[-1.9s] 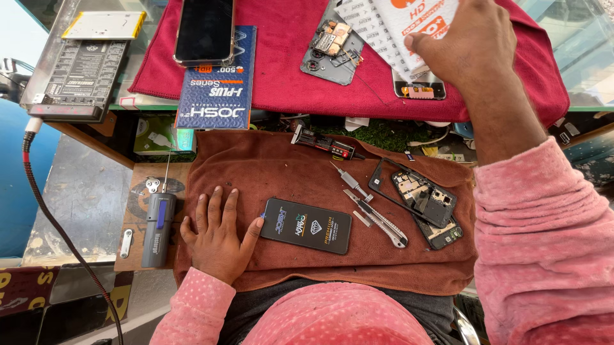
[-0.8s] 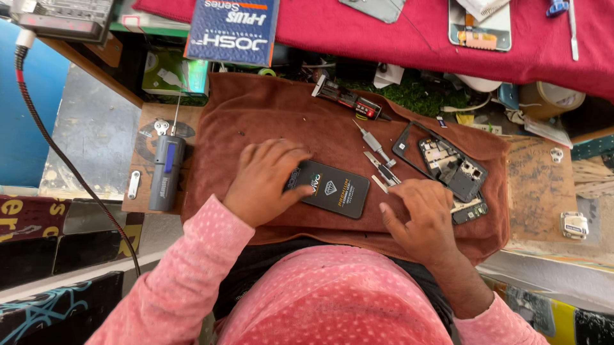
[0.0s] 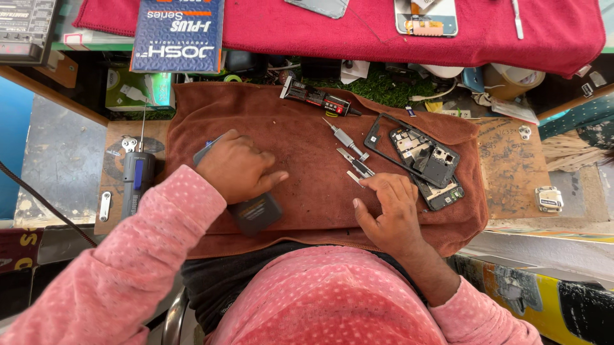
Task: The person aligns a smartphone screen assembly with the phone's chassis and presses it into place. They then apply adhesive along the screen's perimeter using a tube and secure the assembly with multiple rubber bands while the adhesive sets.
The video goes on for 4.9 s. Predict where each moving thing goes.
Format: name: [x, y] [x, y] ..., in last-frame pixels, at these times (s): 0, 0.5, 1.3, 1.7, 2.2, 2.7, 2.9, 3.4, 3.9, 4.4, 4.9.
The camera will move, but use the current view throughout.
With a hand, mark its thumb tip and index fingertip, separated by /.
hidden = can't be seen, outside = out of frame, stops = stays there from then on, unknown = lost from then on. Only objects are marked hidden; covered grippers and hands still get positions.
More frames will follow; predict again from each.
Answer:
smartphone with printed screen film: [245, 196] [256, 180] [251, 175] [239, 175] stops
black plastic phone mid-frame: [412, 150] [412, 150] [412, 150] [425, 143] [327, 181] [295, 168] [297, 170] [302, 164] [313, 167] [316, 172] [316, 172]
grey precision screwdriver: [345, 139] [345, 139] [345, 139] [345, 139] [355, 128] [343, 120] stops
small thin metal blade piece: [353, 177] [353, 177] [353, 177] [353, 177] [359, 176] [365, 175] [371, 174] [391, 180] [376, 176] [362, 177] hidden
left hand: [283, 178]/[260, 173] [278, 177]/[255, 138] [287, 184]/[256, 148] [277, 171]/[263, 178] [311, 209]/[305, 153] [286, 210]/[263, 160] [290, 212]/[265, 160] [322, 211]/[284, 176] [316, 222]/[308, 208] [312, 227]/[311, 214] [309, 216]/[310, 219]
right hand: [358, 202]/[363, 182] [354, 203]/[355, 191] [351, 211]/[350, 199] [430, 171]/[462, 123] [348, 204]/[353, 154] [371, 184]/[379, 171] [375, 183]/[385, 181] [381, 183]/[389, 178] [373, 178]/[371, 171] [357, 184]/[357, 166] [371, 169]/[374, 155]

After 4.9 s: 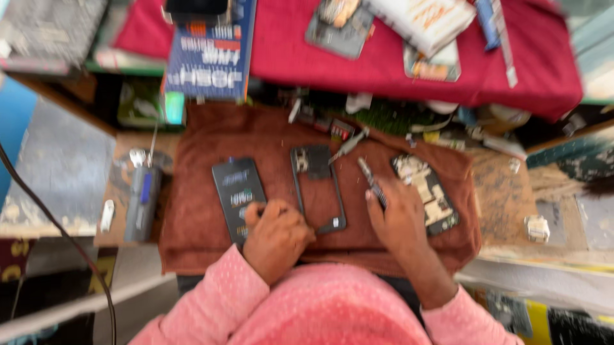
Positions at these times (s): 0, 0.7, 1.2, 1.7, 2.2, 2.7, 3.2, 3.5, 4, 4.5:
black plastic phone mid-frame: [318, 190] [323, 181] [314, 169] [311, 179] [313, 202] [308, 213] [312, 211] [312, 203] [313, 202] [314, 199]
silver and black utility knife: [375, 187] [355, 202] hidden hidden [384, 200] [333, 170] [328, 180] [325, 174] [324, 187] [331, 203]
left hand: [309, 237]/[309, 240] [318, 237]/[302, 185] [343, 223]/[327, 161] [279, 215]/[283, 151] [303, 204]/[305, 169] [313, 268]/[293, 214] [309, 268]/[300, 214] [309, 260]/[299, 219] [307, 258]/[294, 219] [309, 254]/[290, 210]
right hand: [371, 194]/[374, 181] [363, 208]/[358, 191] unknown

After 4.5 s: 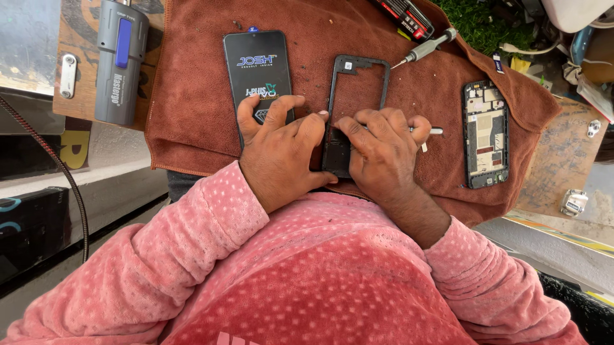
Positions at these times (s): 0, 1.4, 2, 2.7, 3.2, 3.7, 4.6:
silver and black utility knife: [389, 127] [383, 127] [384, 121] [379, 128] [378, 128] [378, 129] [379, 137]
left hand: [332, 181]/[323, 124] [332, 178]/[322, 102] [323, 172]/[334, 80] stops
right hand: [356, 133]/[342, 122] [359, 126]/[339, 111] [362, 116]/[346, 98] [357, 119]/[343, 103] [354, 120]/[343, 105] [354, 122]/[341, 109] [358, 133]/[341, 119]

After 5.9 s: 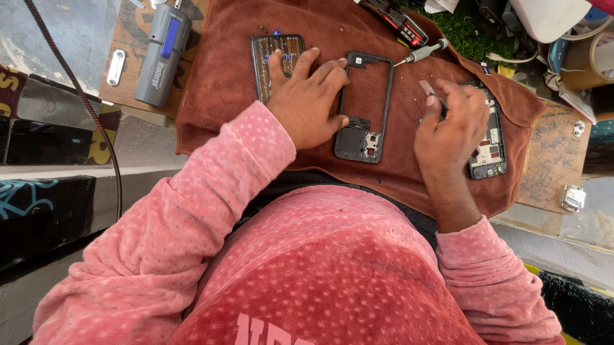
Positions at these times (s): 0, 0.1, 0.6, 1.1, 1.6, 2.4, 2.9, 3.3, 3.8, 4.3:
smartphone with printed screen film: [276, 69] [276, 69] [274, 50] [271, 81] stops
silver and black utility knife: [441, 105] [443, 104] [452, 120] [452, 120] [452, 120] [452, 120] [447, 107] [381, 121] [380, 121] [376, 124]
left hand: [344, 121]/[342, 79] [342, 119]/[337, 80] [311, 85]/[304, 86] [231, 106]/[215, 86] [243, 107]/[235, 90] [251, 110]/[238, 92] [313, 160]/[314, 109] [329, 157]/[344, 95] [355, 86]/[365, 44] [371, 67]/[358, 40]
right hand: [434, 98]/[439, 86] [433, 97]/[440, 81] [345, 130]/[339, 111] [312, 133]/[312, 92] [296, 155]/[296, 103] [316, 142]/[330, 95] [436, 110]/[446, 103] [372, 124]/[373, 108] [365, 115]/[371, 112] [361, 120]/[364, 116]

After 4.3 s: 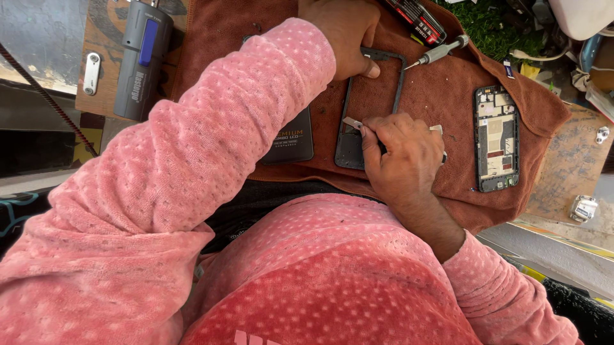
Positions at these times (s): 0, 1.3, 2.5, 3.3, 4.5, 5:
silver and black utility knife: [380, 137] [378, 141] [378, 154] [378, 165] [395, 149] [392, 144]
right hand: [364, 130]/[367, 127] [361, 133]/[367, 130] [357, 142]/[363, 142] [358, 153]/[364, 149] [360, 138]/[365, 134] [359, 139]/[362, 136]

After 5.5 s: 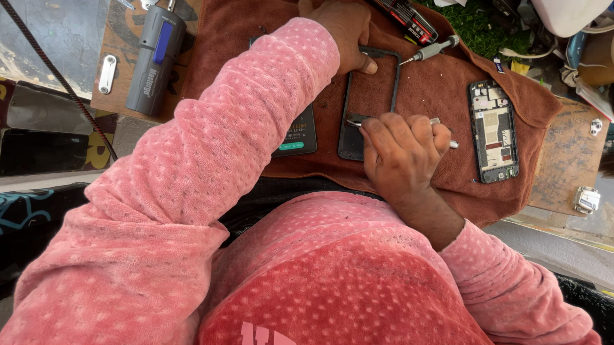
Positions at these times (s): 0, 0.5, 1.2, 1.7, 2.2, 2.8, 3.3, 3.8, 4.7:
smartphone with printed screen film: [298, 133] [298, 133] [298, 133] [298, 133] [280, 102] [280, 101] [280, 100] [281, 100] [280, 106]
silver and black utility knife: [398, 133] [416, 133] [457, 124] [463, 129] stops
left hand: [371, 71]/[359, 44] [376, 64]/[361, 40] [269, 114]/[232, 132] [240, 91]/[238, 55] [241, 91]/[239, 56] [241, 89]/[239, 51] [242, 89]/[239, 51] [242, 88]/[240, 51] [242, 96]/[240, 56]
right hand: [363, 126]/[366, 123] [400, 126]/[408, 122] [438, 120]/[444, 119] [344, 151]/[346, 119] [301, 168]/[295, 140] [299, 173]/[299, 144] [292, 177]/[288, 138] [291, 177]/[285, 129] [297, 177]/[296, 141]

